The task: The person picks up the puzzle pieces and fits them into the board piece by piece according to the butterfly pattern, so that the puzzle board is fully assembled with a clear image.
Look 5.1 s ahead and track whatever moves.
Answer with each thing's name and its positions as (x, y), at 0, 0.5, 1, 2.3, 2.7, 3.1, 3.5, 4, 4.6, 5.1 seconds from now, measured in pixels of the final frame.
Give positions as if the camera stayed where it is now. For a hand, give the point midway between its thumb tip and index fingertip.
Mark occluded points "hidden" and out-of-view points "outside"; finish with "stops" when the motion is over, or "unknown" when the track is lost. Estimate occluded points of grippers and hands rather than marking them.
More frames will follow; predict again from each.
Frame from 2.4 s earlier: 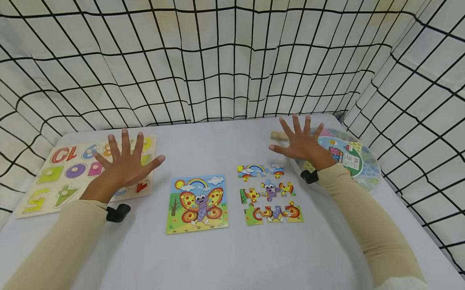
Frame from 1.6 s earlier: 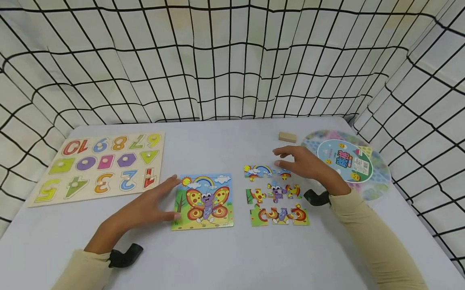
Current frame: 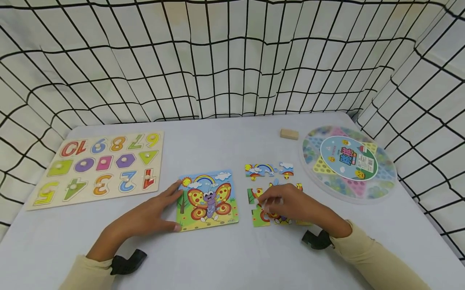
jigsaw corner piece with grass and orange wing: (260, 217) (259, 217) (260, 217) (211, 209) (193, 214) (192, 211) (190, 214) stops
right hand: (253, 205) (248, 213) (247, 214) (201, 200) (185, 202) (182, 200) (182, 203) (179, 207) (183, 202) (205, 196)

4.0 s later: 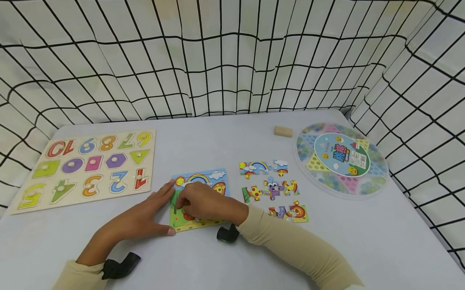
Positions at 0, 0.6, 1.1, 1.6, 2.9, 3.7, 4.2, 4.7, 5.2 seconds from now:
jigsaw piece with purple butterfly body: (280, 212) (280, 212) (280, 212) (280, 212) (280, 212) (279, 215) (279, 216) (276, 213) (264, 208)
right hand: (173, 208) (177, 202) (198, 196) (226, 189) (270, 199) (268, 213) (269, 213) (266, 209) (254, 203)

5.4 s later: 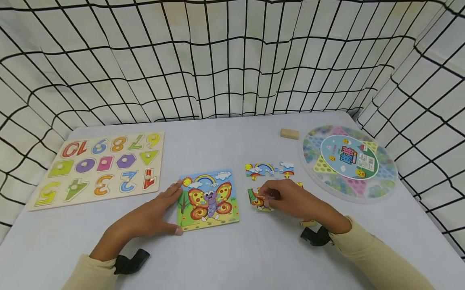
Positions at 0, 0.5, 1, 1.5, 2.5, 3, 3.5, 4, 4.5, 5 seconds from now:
jigsaw piece with purple butterfly body: (263, 203) (245, 203) (231, 206) (214, 209) (209, 211) (207, 214) (207, 214) (207, 214) (211, 212) (211, 212)
right hand: (254, 200) (236, 199) (222, 203) (207, 202) (196, 209) (195, 210) (194, 211) (195, 210) (203, 205) (222, 198)

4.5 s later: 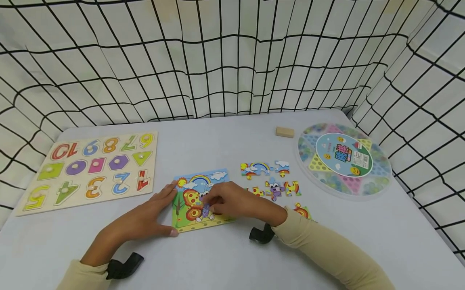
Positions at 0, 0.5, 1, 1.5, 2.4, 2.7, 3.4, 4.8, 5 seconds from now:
jigsaw corner piece with round orange wing: (303, 212) (303, 212) (303, 212) (303, 212) (301, 216) (302, 217) (293, 212) (252, 205) (248, 206)
right hand: (198, 206) (218, 198) (245, 196) (276, 200) (290, 215) (292, 215) (283, 205) (241, 196) (238, 198)

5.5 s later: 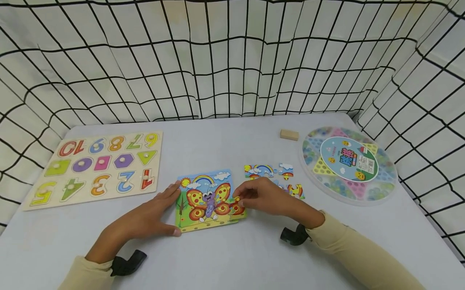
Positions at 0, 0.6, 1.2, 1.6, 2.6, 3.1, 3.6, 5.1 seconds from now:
jigsaw corner piece with round orange wing: (237, 209) (226, 208) stops
right hand: (228, 201) (215, 198) (212, 202) (212, 203) (216, 194) (233, 188) (243, 189) (243, 193)

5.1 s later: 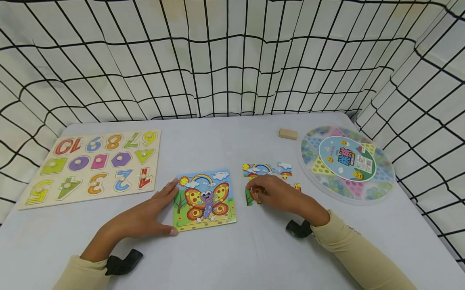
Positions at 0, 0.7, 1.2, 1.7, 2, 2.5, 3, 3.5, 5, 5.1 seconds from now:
jigsaw piece with tree and yellow wing: (253, 196) (239, 200) (231, 198) (224, 196) (215, 194) (208, 191) (191, 197) (187, 198) stops
right hand: (242, 193) (228, 193) (221, 190) (211, 190) (203, 187) (198, 183) (186, 190) (181, 191) stops

